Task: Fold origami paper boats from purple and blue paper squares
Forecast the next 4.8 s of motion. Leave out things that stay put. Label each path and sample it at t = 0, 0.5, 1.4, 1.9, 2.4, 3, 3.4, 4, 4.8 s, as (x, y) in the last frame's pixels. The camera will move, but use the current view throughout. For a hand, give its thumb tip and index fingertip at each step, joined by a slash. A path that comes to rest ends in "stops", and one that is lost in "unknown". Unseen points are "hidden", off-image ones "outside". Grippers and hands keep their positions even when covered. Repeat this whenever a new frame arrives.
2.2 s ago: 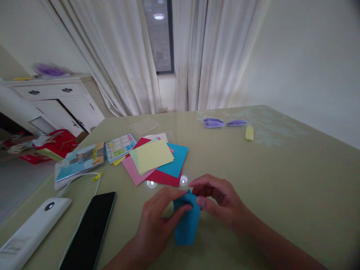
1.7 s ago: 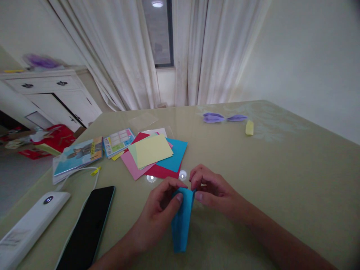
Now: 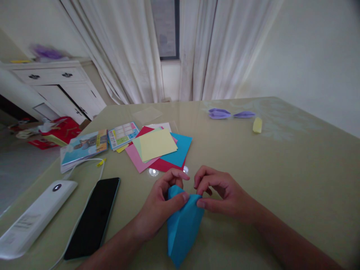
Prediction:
folded blue origami paper: (184, 224) (194, 224) (203, 236) (207, 237) (208, 238) (208, 241) (217, 241) (221, 241) (212, 235)
left hand: (190, 192)/(186, 181) (191, 190)/(190, 181) (195, 224)/(195, 205) (195, 225)/(195, 204) (196, 219)/(197, 207) (200, 230)/(201, 211) (201, 221)/(201, 217) (199, 222)/(203, 218) (207, 238)/(199, 212)
right hand: (197, 205)/(200, 201) (198, 207)/(204, 202) (205, 203)/(210, 186) (206, 202)/(209, 188) (203, 203)/(206, 189) (202, 200)/(203, 188) (199, 202)/(201, 193) (198, 204)/(196, 194) (197, 204)/(194, 186)

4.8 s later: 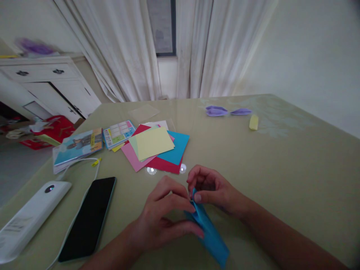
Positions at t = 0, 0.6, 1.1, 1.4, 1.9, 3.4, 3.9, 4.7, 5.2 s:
folded blue origami paper: (208, 231) (205, 220) (198, 220) (199, 220) (191, 225) (207, 217) (211, 216) (209, 209) (198, 213)
left hand: (204, 234)/(195, 210) (197, 223)/(195, 211) (196, 238)/(186, 215) (196, 231)/(191, 215) (197, 238)/(187, 222) (194, 225)/(193, 216) (190, 210)/(190, 203) (187, 193)/(190, 190) (188, 189)/(185, 181)
right hand: (194, 201)/(191, 184) (200, 200)/(199, 184) (201, 202)/(195, 184) (203, 202)/(197, 190) (203, 205)/(201, 197) (198, 200)/(196, 193) (197, 192)/(191, 186) (196, 193)/(192, 180) (192, 193)/(196, 184)

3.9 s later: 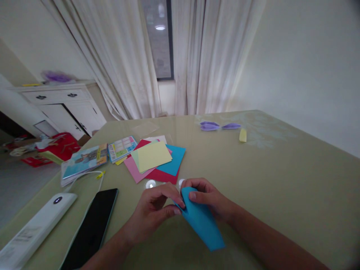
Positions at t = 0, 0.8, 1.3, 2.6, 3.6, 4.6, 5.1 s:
folded blue origami paper: (201, 218) (200, 213) (191, 218) (183, 205) (184, 197) (186, 200) (186, 219)
left hand: (183, 213)/(183, 206) (182, 200)/(184, 197) (183, 196)/(180, 189) (180, 198)/(179, 197) (178, 206)/(181, 203) (181, 202)/(183, 196) (181, 196)/(184, 193)
right hand: (190, 197)/(186, 194) (189, 198)/(186, 187) (186, 198)/(190, 191) (186, 199)/(189, 196) (195, 205)/(186, 202) (192, 200)/(188, 198) (189, 193)/(189, 197)

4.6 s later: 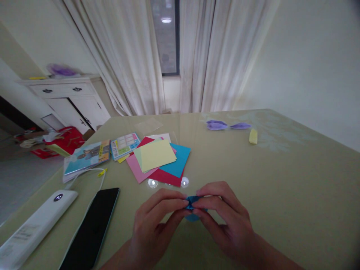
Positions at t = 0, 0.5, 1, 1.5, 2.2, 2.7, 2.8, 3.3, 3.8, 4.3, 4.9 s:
folded blue origami paper: (192, 208) (192, 230) (192, 230) (191, 226) (189, 220) (190, 208) (192, 208) (194, 214) (193, 211) (191, 212) (192, 216)
left hand: (187, 209)/(189, 204) (186, 202)/(190, 200) (186, 203)/(189, 201) (190, 203)/(190, 204) (186, 198)/(189, 192) (184, 196)/(186, 194) (185, 198)/(187, 194) (191, 202)/(193, 200) (190, 202)/(193, 199) (182, 206)/(187, 204) (187, 203)/(191, 202)
right hand: (199, 208)/(195, 206) (195, 201)/(196, 205) (194, 200)/(196, 203) (195, 199)/(195, 199) (197, 193)/(198, 192) (199, 191)/(202, 190) (199, 192)/(203, 191) (195, 198)/(196, 193) (197, 203)/(198, 200) (196, 203)/(199, 200) (195, 201)/(196, 204)

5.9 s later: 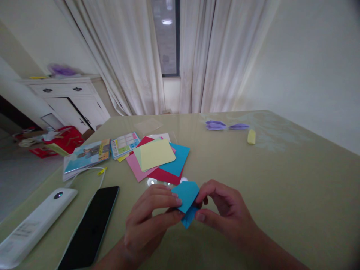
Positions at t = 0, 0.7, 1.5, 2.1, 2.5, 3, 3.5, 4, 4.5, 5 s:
folded blue origami paper: (187, 202) (187, 197) (188, 205) (187, 210) (190, 219) (190, 215) (192, 208) (190, 205) (197, 196) (187, 181)
left hand: (178, 214)/(184, 217) (178, 210)/(184, 211) (184, 221)/(194, 217) (187, 209)/(191, 208) (184, 202)/(190, 198) (185, 198)/(185, 188) (186, 192)/(186, 192) (186, 188)/(185, 187) (193, 195)/(187, 193) (175, 176)/(173, 173)
right hand: (195, 214)/(197, 204) (195, 203)/(200, 198) (192, 214)/(197, 199) (194, 208)/(198, 198) (192, 205)/(192, 204) (191, 198)/(194, 201) (189, 199)/(191, 200) (188, 186)/(190, 184) (197, 173)/(198, 176) (198, 172)/(200, 170)

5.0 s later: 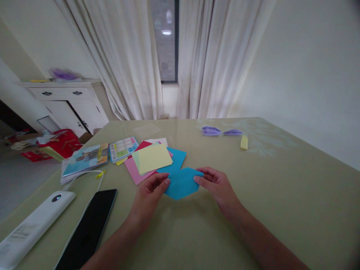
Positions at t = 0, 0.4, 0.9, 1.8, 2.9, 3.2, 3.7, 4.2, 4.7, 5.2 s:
folded blue origami paper: (183, 184) (181, 178) (182, 176) (182, 173) (185, 179) (186, 179) (185, 178) (185, 174) (183, 177) (184, 178)
left hand: (171, 179)/(170, 176) (168, 176)/(167, 178) (168, 176)/(167, 179) (167, 178)/(164, 173) (171, 184)/(167, 182) (171, 185)/(172, 178) (173, 190)/(170, 177) (169, 182)/(172, 180) stops
right hand: (194, 175)/(196, 173) (195, 172)/(195, 176) (197, 173)/(197, 172) (197, 172)/(197, 171) (198, 180)/(197, 178) (199, 183)/(197, 178) (199, 183)/(198, 182) (201, 178)/(200, 180) (196, 178)/(198, 184) (195, 179)/(198, 185)

